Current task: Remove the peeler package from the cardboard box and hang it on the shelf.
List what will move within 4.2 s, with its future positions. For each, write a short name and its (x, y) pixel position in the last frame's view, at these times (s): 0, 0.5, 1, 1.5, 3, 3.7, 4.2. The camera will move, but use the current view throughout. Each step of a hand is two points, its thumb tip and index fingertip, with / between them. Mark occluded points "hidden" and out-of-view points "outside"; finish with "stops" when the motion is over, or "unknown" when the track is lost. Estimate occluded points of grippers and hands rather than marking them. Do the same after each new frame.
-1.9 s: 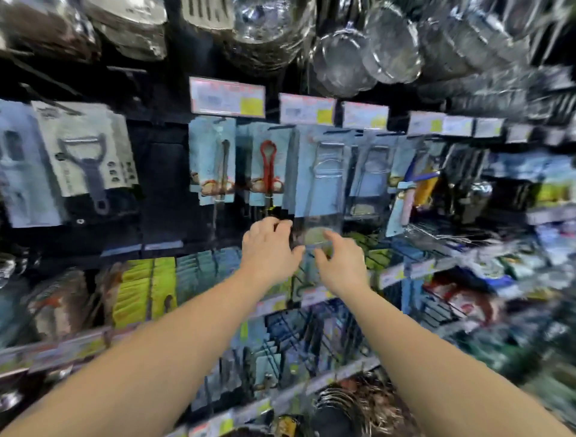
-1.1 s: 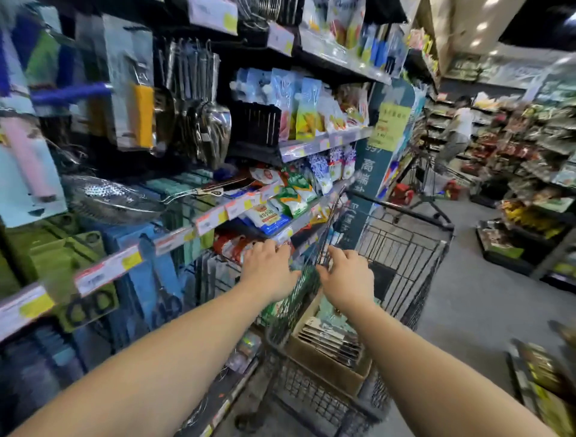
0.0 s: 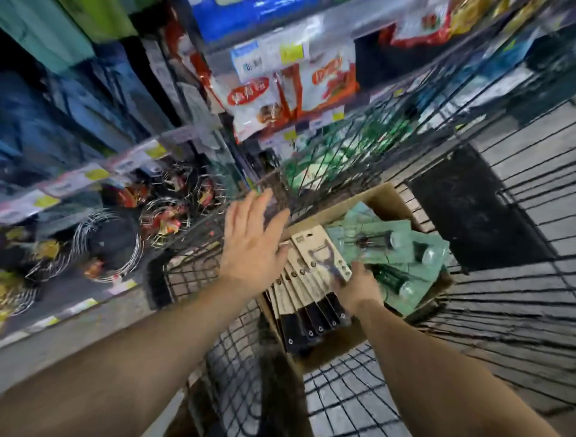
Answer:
peeler in beige and black package: (326, 265) (323, 275) (282, 293) (275, 305) hidden hidden hidden
left hand: (283, 249)/(280, 213) (315, 284)/(296, 258) (285, 280)/(266, 276) (279, 291)/(262, 285) unknown
right hand: (331, 279)/(352, 265) (324, 290)/(337, 282) (309, 288)/(333, 274) (318, 302)/(329, 297) unknown

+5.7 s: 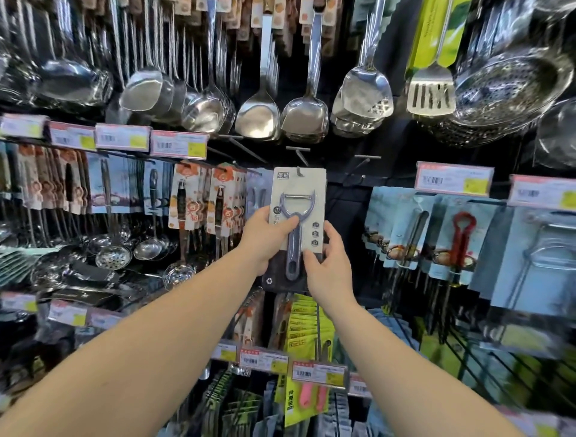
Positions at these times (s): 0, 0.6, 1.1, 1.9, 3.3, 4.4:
peeler in beige and black package: (295, 229) (300, 212) stops
left hand: (299, 217)/(290, 211) (353, 279)/(328, 256) outside unknown
right hand: (308, 246)/(326, 219) (386, 302)/(399, 284) outside unknown

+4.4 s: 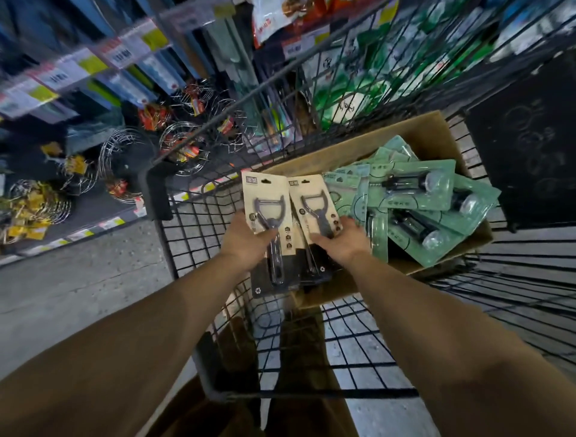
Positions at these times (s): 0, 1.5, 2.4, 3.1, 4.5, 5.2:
peeler in beige and black package: (272, 232) outside hidden hidden hidden hidden

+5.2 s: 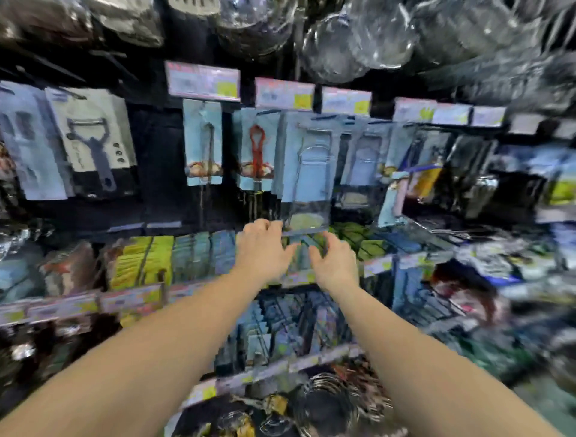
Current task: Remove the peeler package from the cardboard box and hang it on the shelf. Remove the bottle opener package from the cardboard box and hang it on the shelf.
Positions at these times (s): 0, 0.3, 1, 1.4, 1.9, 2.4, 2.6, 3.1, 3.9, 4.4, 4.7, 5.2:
peeler in beige and black package: hidden hidden hidden outside outside (566, 435) (551, 422) (545, 436) (531, 381) (415, 417) outside (87, 299)
peeler in beige and black package: hidden hidden hidden hidden hidden hidden hidden outside (552, 372) (446, 381) (358, 374) (175, 254)
left hand: (296, 242)/(278, 225) (488, 283)/(460, 262) outside (572, 342)/(548, 330) (558, 398)/(528, 388) (561, 416)/(536, 408) (557, 418)/(540, 415) (551, 427)/(531, 426) (542, 377)/(527, 372) (423, 422)/(424, 419) outside (57, 303)/(70, 299)
right hand: (312, 244)/(323, 232) (499, 282)/(508, 271) outside outside outside outside (572, 424)/(569, 435) outside (563, 388)/(560, 378) (466, 411)/(439, 363) (378, 414)/(355, 343) (175, 255)/(192, 248)

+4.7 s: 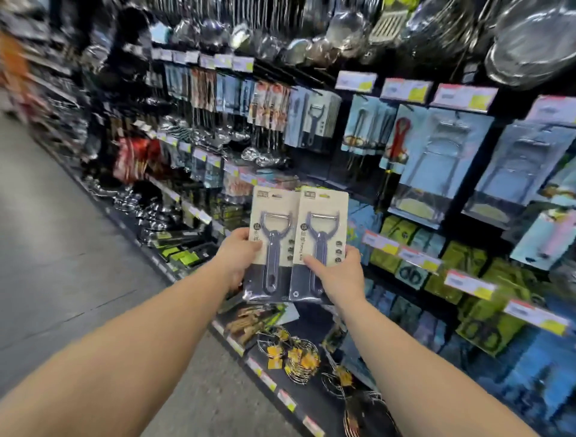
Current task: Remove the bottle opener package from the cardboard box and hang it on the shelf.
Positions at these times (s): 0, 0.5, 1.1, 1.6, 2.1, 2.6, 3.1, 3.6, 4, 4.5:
peeler in beige and black package: (271, 243) (260, 162) (258, 127) (257, 128) (258, 128) (285, 111) (294, 115) (300, 112) hidden hidden
peeler in beige and black package: (319, 245) (295, 163) (284, 122) (284, 111) (292, 116) hidden hidden hidden hidden hidden
left hand: (258, 247)/(266, 241) (253, 157)/(255, 156) (253, 120)/(255, 124) (253, 121)/(254, 124) (255, 118)/(259, 123) (279, 102)/(283, 106) (286, 111)/(285, 111) (322, 160)/(325, 155) (463, 279)/(467, 267) outside
right hand: (307, 256)/(339, 246) (294, 163)/(304, 166) (283, 124)/(294, 126) (283, 110)/(294, 112) (288, 116)/(309, 115) (282, 121)/(296, 111) (291, 125)/(310, 117) (333, 174)/(351, 171) (478, 296)/(513, 300) outside

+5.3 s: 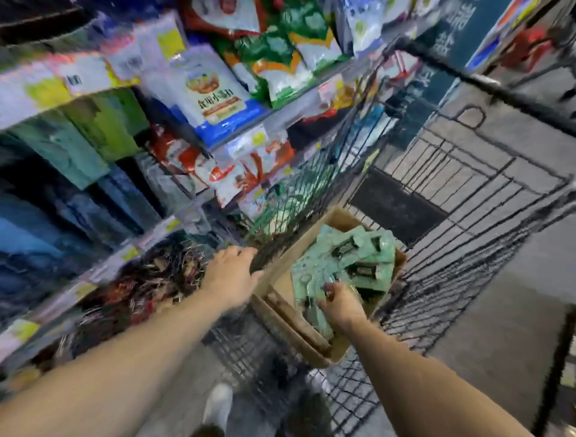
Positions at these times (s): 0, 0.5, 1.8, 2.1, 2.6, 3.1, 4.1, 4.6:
peeler in beige and black package: (295, 320) (290, 314) (304, 273) (303, 272) (307, 275) (284, 280) (97, 381) hidden
bottle opener in green package: (312, 296) (312, 296) (312, 296) (312, 296) (312, 296) (312, 297) (170, 398) hidden
left hand: (263, 268)/(253, 248) (280, 309)/(266, 301) (288, 287)/(282, 281) (290, 284)/(283, 278) (312, 283)/(296, 274) (289, 289)/(276, 280) (125, 392)/(100, 389) unknown
right hand: (318, 298)/(323, 288) (312, 331)/(307, 331) (319, 278)/(325, 279) (317, 271)/(323, 266) (325, 260)/(326, 257) (317, 299)/(321, 290) (192, 312)/(203, 296) unknown

